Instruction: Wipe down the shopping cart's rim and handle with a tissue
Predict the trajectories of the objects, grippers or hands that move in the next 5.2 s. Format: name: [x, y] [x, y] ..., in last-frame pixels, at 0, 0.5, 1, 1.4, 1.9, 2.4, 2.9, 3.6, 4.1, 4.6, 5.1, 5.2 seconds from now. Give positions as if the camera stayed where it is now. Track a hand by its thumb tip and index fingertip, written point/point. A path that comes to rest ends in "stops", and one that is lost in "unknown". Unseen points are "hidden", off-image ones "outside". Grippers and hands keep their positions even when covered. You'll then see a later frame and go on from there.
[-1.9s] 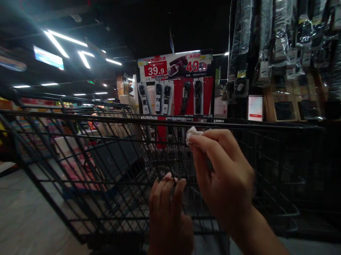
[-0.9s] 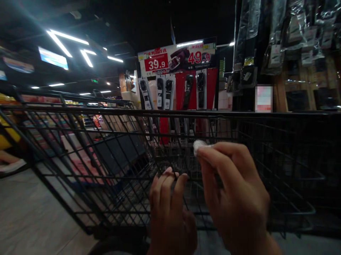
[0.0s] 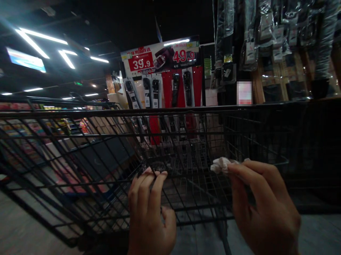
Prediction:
crumpled white tissue: [223, 166] [263, 159] [233, 170] [245, 175] [256, 173] [249, 172] [242, 170] [198, 198] [199, 183] [195, 205] [186, 202] [186, 200]
right hand: [232, 174]/[227, 168] [266, 165]/[268, 160] [233, 188]/[226, 184] [244, 189]/[239, 186] [259, 179]/[258, 178] unknown

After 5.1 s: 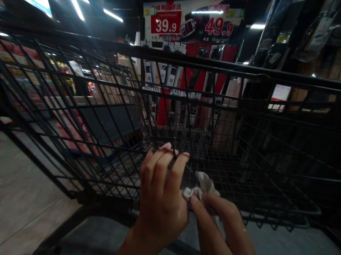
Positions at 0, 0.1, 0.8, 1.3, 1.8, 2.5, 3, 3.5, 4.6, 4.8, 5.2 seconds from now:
crumpled white tissue: [199, 188] [197, 185] [264, 201] [293, 202] [238, 200] [300, 206] [221, 208] [208, 202] [338, 209] outside [323, 204]
left hand: [176, 182]/[187, 156] [176, 181]/[186, 156] [175, 182]/[186, 155] [192, 209]/[206, 186] [192, 208]/[203, 189] [191, 207]/[202, 189] [196, 205]/[203, 189] [196, 201]/[201, 190] [189, 199]/[198, 188] stops
right hand: [204, 214]/[191, 200] [201, 212]/[189, 199] [273, 221]/[259, 206] [292, 213]/[284, 206] [243, 218]/[232, 209] [290, 215]/[288, 213] [226, 231]/[216, 217] [214, 227]/[202, 209] [340, 222]/[330, 212] outside [322, 214]/[311, 201]

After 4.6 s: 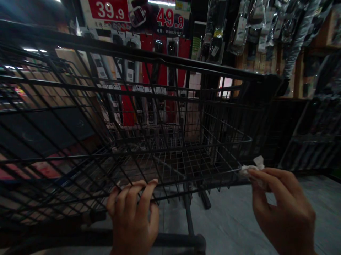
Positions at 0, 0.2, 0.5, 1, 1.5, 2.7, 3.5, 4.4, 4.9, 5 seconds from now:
crumpled white tissue: [253, 168] [256, 163] [243, 167] [214, 184] [201, 174] [208, 161] hidden outside [270, 64] [269, 65]
right hand: [254, 177]/[249, 171] [258, 168]/[257, 163] [243, 175]/[237, 167] [222, 192]/[212, 187] [206, 186]/[202, 176] [215, 185]/[201, 170] unknown

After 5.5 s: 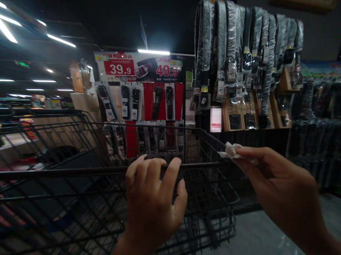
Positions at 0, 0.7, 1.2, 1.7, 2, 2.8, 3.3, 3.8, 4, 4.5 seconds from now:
crumpled white tissue: [232, 152] [198, 167] [180, 167] [191, 190] [205, 191] [191, 190] [199, 188] [183, 173] [178, 179] [177, 179]
left hand: [179, 178]/[178, 162] [179, 180]/[177, 163] [180, 181]/[177, 164] [178, 183]/[178, 162] [179, 185]/[180, 161] [157, 228]/[159, 215] [178, 217]/[172, 195] [144, 212]/[142, 195] [149, 209]/[149, 192] [155, 202]/[155, 188]
right hand: [236, 159]/[233, 154] [212, 182]/[199, 177] [195, 183]/[180, 178] [203, 212]/[189, 202] [215, 215]/[200, 205] [194, 203]/[186, 199] [201, 196]/[196, 192] [185, 183]/[179, 179] [182, 186]/[175, 181] [181, 190]/[173, 184]

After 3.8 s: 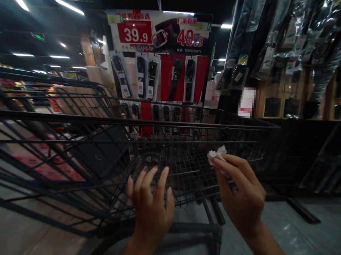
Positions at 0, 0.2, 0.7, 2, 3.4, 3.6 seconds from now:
crumpled white tissue: [217, 156] [207, 162] [205, 162] [201, 174] [218, 168] [218, 168]
left hand: [169, 189]/[168, 172] [173, 186]/[173, 170] [177, 180]/[178, 167] [173, 185]/[175, 171] [166, 188]/[173, 172] [167, 188]/[171, 173]
right hand: [218, 167]/[212, 162] [210, 169]/[203, 163] [209, 174]/[202, 166] [209, 181]/[200, 175] [223, 168]/[219, 163] [221, 169]/[218, 166]

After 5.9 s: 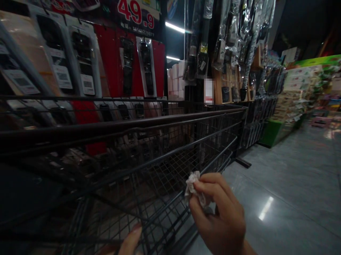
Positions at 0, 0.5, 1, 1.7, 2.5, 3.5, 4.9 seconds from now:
crumpled white tissue: [194, 186] [199, 183] [193, 192] [187, 214] [185, 223] [171, 230] [167, 244]
right hand: [199, 188]/[194, 187] [201, 188]/[197, 190] [197, 199]/[192, 200] [193, 220]/[185, 227] [188, 224]/[183, 232] [178, 234]/[172, 249] [174, 249]/outside

